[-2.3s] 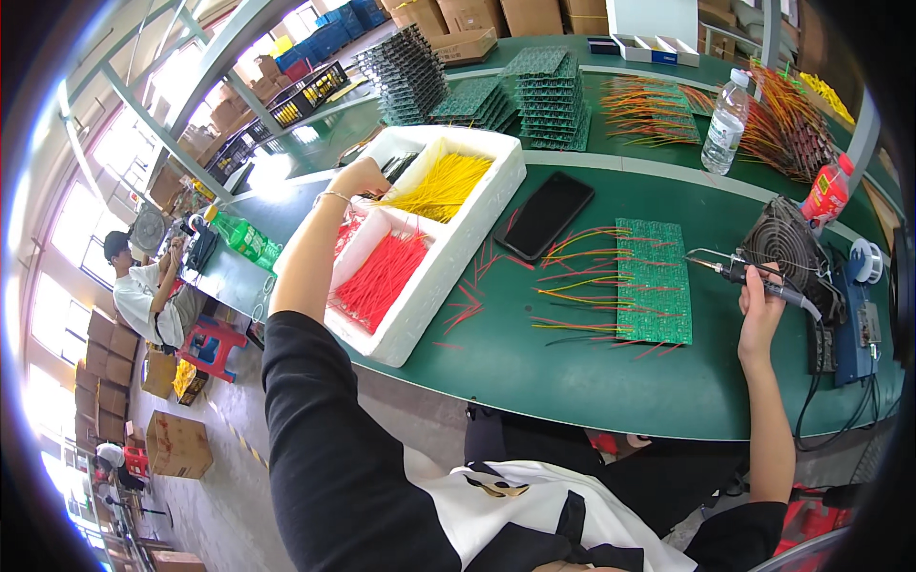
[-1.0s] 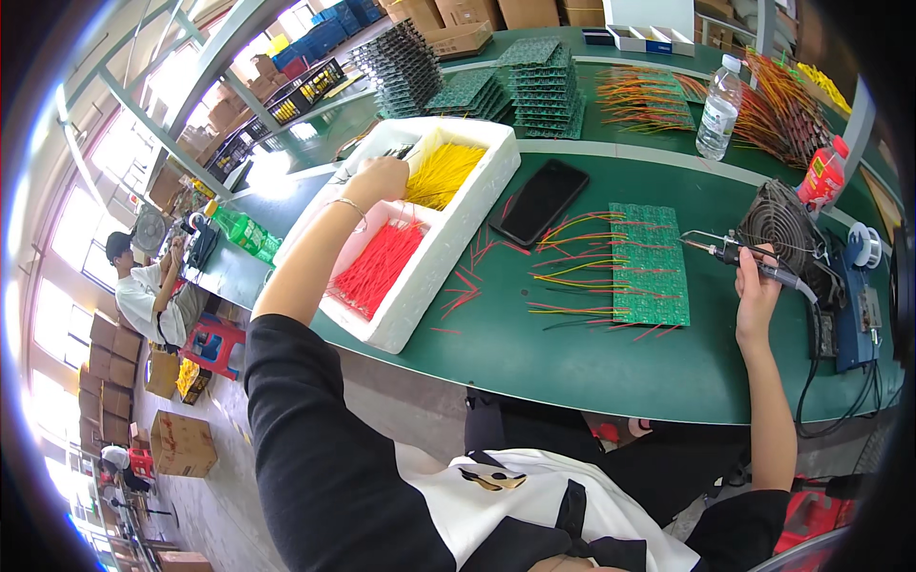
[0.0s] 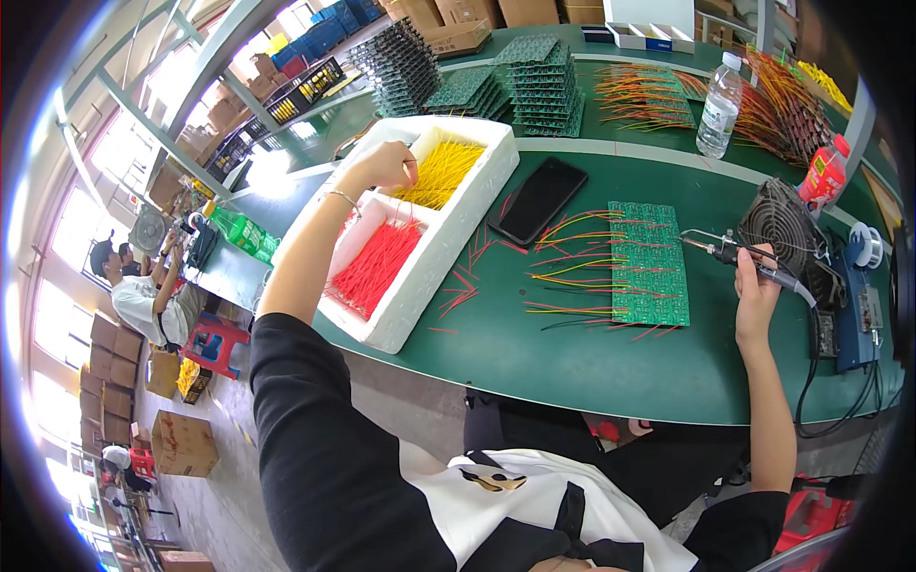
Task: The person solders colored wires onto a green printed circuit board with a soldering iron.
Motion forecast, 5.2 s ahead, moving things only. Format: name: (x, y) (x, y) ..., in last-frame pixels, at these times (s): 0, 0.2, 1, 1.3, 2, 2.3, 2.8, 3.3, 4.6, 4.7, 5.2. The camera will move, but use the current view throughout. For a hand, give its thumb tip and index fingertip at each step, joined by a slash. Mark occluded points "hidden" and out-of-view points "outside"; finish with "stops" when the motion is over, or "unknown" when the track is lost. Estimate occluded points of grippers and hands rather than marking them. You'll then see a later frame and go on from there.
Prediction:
soldering iron: (747, 262) (746, 262) (768, 269) (760, 259) (751, 260) stops
left hand: (405, 184)/(408, 181) (409, 188)/(411, 185) (342, 137)/(340, 138) (346, 166)/(338, 168) (355, 182)/(358, 180) (346, 179)/(346, 178) (390, 127)/(387, 135) (358, 185)/(348, 180) (396, 143)/(385, 144) (392, 150)/(377, 150) (375, 162)/(366, 159)
right hand: (744, 250)/(744, 259) (744, 250)/(744, 259) (769, 256)/(765, 260) (759, 247)/(756, 255) stops

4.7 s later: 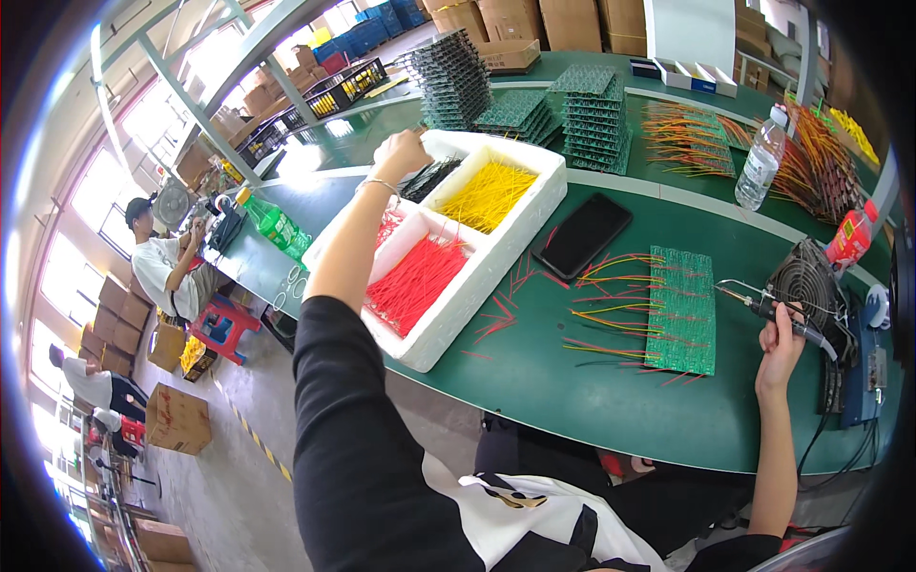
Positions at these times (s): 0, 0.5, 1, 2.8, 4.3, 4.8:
bunch of black wires: hidden (422, 156) (416, 152) hidden (523, 274) (558, 253)
left hand: (438, 164)/(423, 162) (418, 173)/(409, 168) (407, 159)/(402, 164) (414, 121)/(416, 132) (537, 252)/(551, 272) (578, 255)/(579, 255)

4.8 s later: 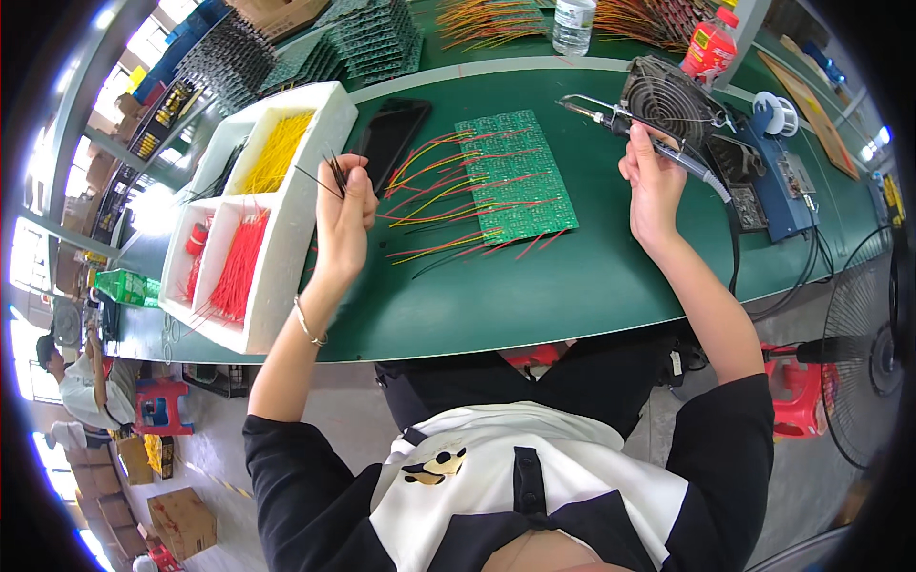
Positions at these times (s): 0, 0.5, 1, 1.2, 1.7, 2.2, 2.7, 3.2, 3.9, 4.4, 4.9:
soldering iron: (638, 133) (615, 116) (627, 120) (619, 123) (600, 128) (595, 133) stops
green circuit board with wires: (515, 176) (515, 176) (533, 198) stops
bunch of black wires: (339, 176) (362, 69) (448, 126) (427, 139) (451, 152) (459, 164) stops
left hand: (359, 167)/(365, 167) (384, 72)/(378, 76) (457, 126)/(450, 128) (448, 143)/(441, 144) (466, 157)/(462, 156) (471, 162)/(470, 156) stops
right hand: (634, 131)/(631, 127) (602, 118)/(602, 107) (632, 113)/(621, 119) (626, 115)/(615, 125) (611, 114)/(597, 124) (602, 118)/(594, 128) stops

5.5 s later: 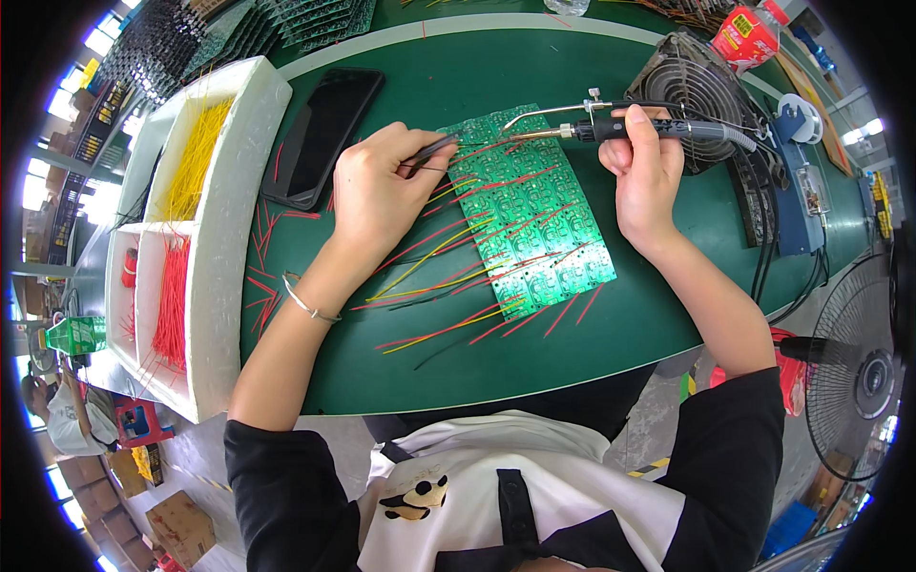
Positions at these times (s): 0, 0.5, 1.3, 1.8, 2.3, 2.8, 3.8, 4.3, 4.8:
soldering iron: (621, 129) (649, 134) (632, 165) (632, 166) (629, 167) (630, 165) (648, 159) (651, 150) (647, 148)
green circuit board with wires: (527, 210) (527, 210) (527, 210) (527, 210) (527, 210) (527, 210) (521, 197) (516, 169) (516, 169)
bunch of black wires: (426, 153) (344, 142) (443, 196) (445, 197) (445, 197) (446, 196) (524, 302) (412, 159) (430, 149)
left hand: (447, 150)/(443, 137) (364, 147)/(356, 147) (460, 194)/(445, 199) (460, 198)/(444, 202) (461, 199)/(449, 199) (460, 197)/(447, 201) (524, 314)/(503, 299) (421, 169)/(406, 166) (426, 164)/(422, 166)
right hand: (637, 110)/(621, 119) (659, 128)/(645, 118) (651, 149)/(635, 154) (647, 148)/(636, 157) (643, 147)/(637, 156) (644, 146)/(638, 156) (664, 141)/(648, 150) (669, 134)/(650, 138) (662, 132)/(644, 139)

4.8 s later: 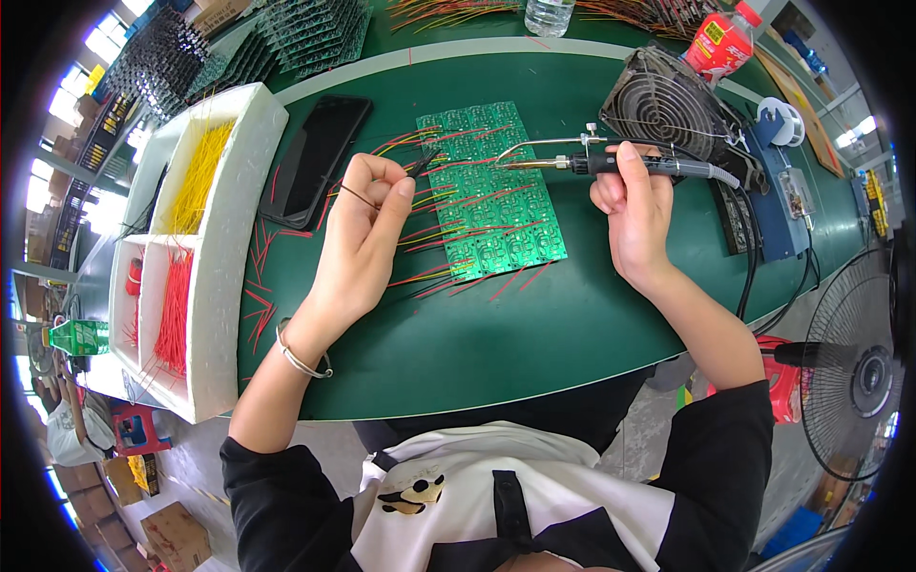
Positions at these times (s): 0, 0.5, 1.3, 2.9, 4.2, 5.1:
soldering iron: (615, 163) (612, 164) (602, 174) (610, 172) (621, 185) (620, 185)
bunch of black wires: (409, 173) (408, 180) (425, 196) (427, 199) (415, 218) (430, 225)
left hand: (406, 187)/(403, 188) (431, 190)/(423, 189) (441, 211)/(429, 210) (442, 210)/(436, 209) (422, 223)/(413, 221) (420, 230)/(422, 217)
right hand: (629, 146)/(612, 154) (625, 149)/(609, 157) (612, 160)/(608, 166) (619, 155)/(611, 164) (632, 163)/(621, 177) (631, 164)/(619, 175)

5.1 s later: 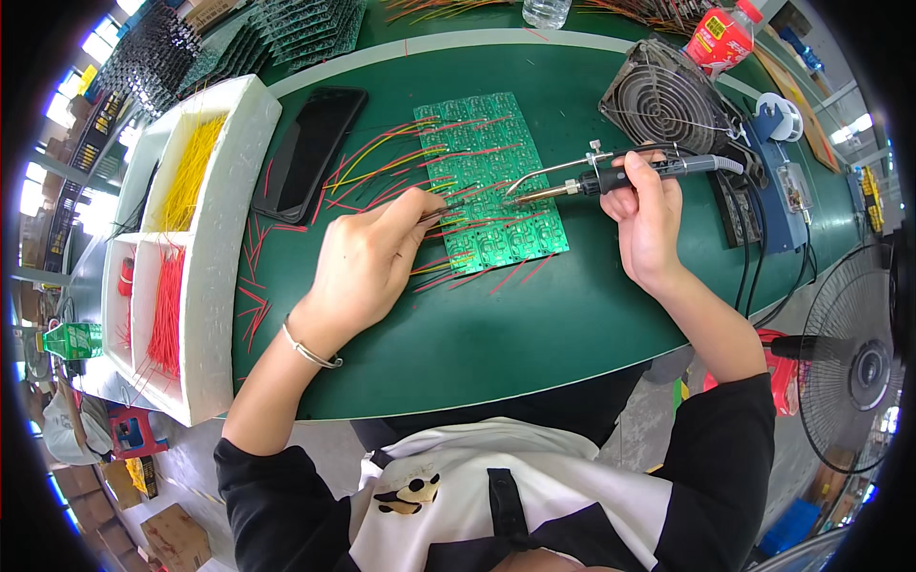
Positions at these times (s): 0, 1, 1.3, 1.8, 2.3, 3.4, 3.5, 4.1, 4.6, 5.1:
soldering iron: (623, 177) (615, 188) (614, 190) (611, 193) (610, 190) stops
bunch of black wires: (432, 216) (427, 240) (424, 246) (423, 252) stops
left hand: (421, 220)/(424, 207) (436, 241)/(435, 228) (436, 249)/(435, 233) (438, 251)/(433, 235) (437, 253)/(433, 233) (434, 244)/(433, 233) (434, 244)/(433, 233) (439, 251)/(433, 236) (437, 248)/(433, 237) (433, 247)/(432, 235)

